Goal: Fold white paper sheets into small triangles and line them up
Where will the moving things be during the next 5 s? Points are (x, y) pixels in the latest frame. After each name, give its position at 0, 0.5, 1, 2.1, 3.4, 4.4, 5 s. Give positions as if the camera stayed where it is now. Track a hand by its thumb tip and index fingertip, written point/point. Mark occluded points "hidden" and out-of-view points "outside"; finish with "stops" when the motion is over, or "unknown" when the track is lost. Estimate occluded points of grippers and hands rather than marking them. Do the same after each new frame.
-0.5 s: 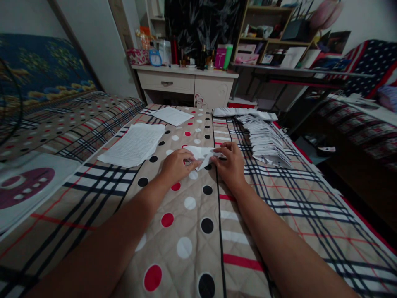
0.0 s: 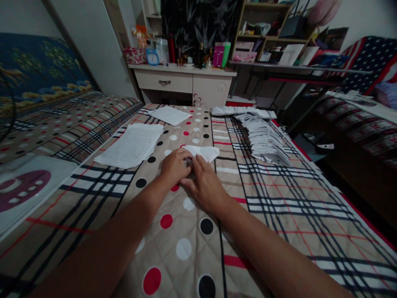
left hand: (192, 164)/(194, 161) (197, 166)/(195, 161) (187, 159)/(190, 156) (199, 163)/(197, 140) (190, 153)/(188, 140) (189, 158)/(187, 156) (199, 170)/(204, 161)
right hand: (183, 178)/(189, 158) (194, 170)/(208, 153) (183, 184)/(189, 159) (207, 159)/(208, 143) (216, 152)/(215, 152) (214, 157)/(215, 155) (202, 170)/(201, 157)

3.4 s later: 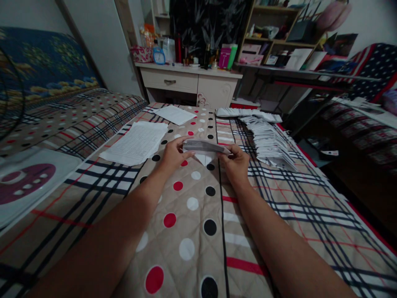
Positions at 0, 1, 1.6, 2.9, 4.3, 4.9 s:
folded white paper sheet: (205, 149) (202, 156) (201, 156) (203, 157) (205, 160) (212, 157)
left hand: (194, 153)/(193, 140) (193, 158)/(190, 155) (202, 170)/(208, 161) (198, 164)/(194, 150) (196, 154)/(205, 155) (199, 161)/(209, 159)
right hand: (220, 153)/(219, 153) (218, 158)/(219, 156) (206, 171)/(205, 157) (215, 164)/(220, 153) (211, 161)/(209, 164) (221, 158)/(216, 159)

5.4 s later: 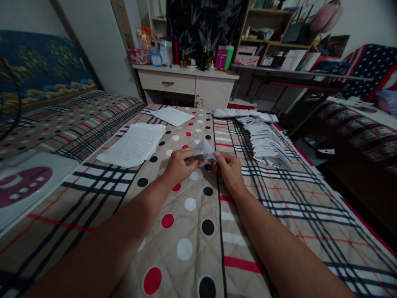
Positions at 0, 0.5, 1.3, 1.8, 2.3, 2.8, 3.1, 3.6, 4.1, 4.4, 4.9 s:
folded white paper sheet: (203, 152) (205, 168) (205, 170) (203, 174) (204, 171) (205, 157) (206, 155) (204, 159) (205, 160) (204, 160) (202, 165)
left hand: (201, 160)/(199, 163) (206, 171)/(205, 153) (202, 161)/(202, 162) (203, 162)/(205, 163) (207, 159)/(201, 154) (201, 156)/(201, 158) (200, 158)/(203, 162) (206, 166)/(205, 152) (203, 166)/(203, 160) (204, 166)/(201, 165) (204, 164)/(200, 164)
right hand: (215, 153)/(213, 165) (208, 158)/(210, 161) (208, 157)/(212, 163) (204, 162)/(210, 166) (205, 159)/(208, 162) (214, 158)/(211, 158) (215, 160)/(211, 160) (214, 160)/(210, 162) (213, 161)/(209, 165) (211, 162)/(208, 167) (208, 166)/(206, 167)

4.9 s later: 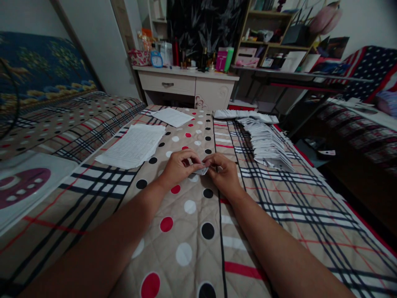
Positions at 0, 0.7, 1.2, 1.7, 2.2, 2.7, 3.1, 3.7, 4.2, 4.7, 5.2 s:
folded white paper sheet: (202, 166) (204, 162) (204, 163) (203, 160) (203, 160) (204, 162) (206, 166) (204, 178) (204, 172) stops
left hand: (204, 166)/(200, 165) (199, 163)/(202, 162) (197, 161)/(201, 163) (200, 161)/(197, 167) (196, 159)/(196, 166) (197, 161)/(197, 167) (197, 162)/(194, 161) (202, 157)/(199, 157) (202, 159)/(198, 152) (202, 160)/(195, 157) (202, 162)/(196, 158)
right hand: (208, 168)/(206, 168) (213, 164)/(206, 162) (212, 165)/(209, 166) (207, 164)/(206, 158) (208, 163)/(209, 161) (206, 166)/(208, 161) (217, 152)/(204, 158) (208, 160)/(210, 160) (207, 161)/(209, 158) (208, 161)/(208, 164) (204, 165)/(210, 166)

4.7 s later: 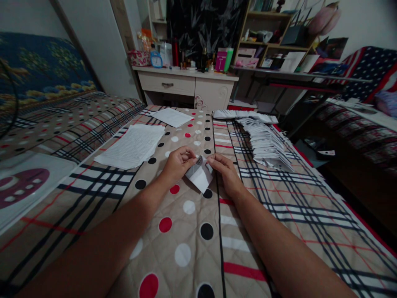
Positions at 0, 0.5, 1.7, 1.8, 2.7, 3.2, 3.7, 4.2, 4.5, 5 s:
left hand: (201, 160)/(194, 157) (201, 162)/(195, 158) (208, 166)/(202, 167) (206, 166)/(199, 169) (206, 162)/(199, 169) (202, 162)/(198, 169) (203, 164)/(201, 164) (200, 161)/(201, 161) (200, 164)/(199, 157) (196, 171)/(200, 172)
right hand: (207, 161)/(207, 165) (203, 165)/(209, 166) (207, 161)/(209, 165) (206, 162)/(208, 166) (207, 164)/(210, 160) (197, 170)/(204, 167) (203, 165)/(204, 162) (205, 168)/(204, 159) (207, 168)/(206, 162) (213, 173)/(207, 172)

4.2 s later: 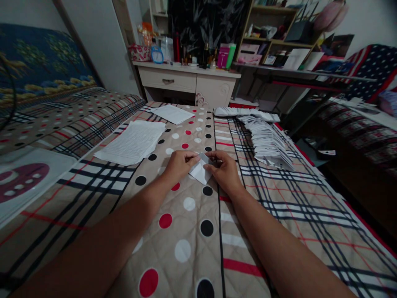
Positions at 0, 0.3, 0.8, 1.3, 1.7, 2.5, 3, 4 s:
left hand: (200, 159)/(201, 159) (201, 161)/(200, 154) (196, 168)/(201, 169) (195, 173)/(200, 175) (192, 173)/(198, 177) (198, 176)/(196, 177) (199, 179)/(195, 164) (187, 162)/(195, 165)
right hand: (206, 165)/(205, 156) (207, 165)/(207, 159) (214, 171)/(208, 169) (215, 175)/(207, 175) (214, 175)/(207, 177) (202, 179)/(204, 171) (202, 178)/(206, 163) (215, 167)/(210, 167)

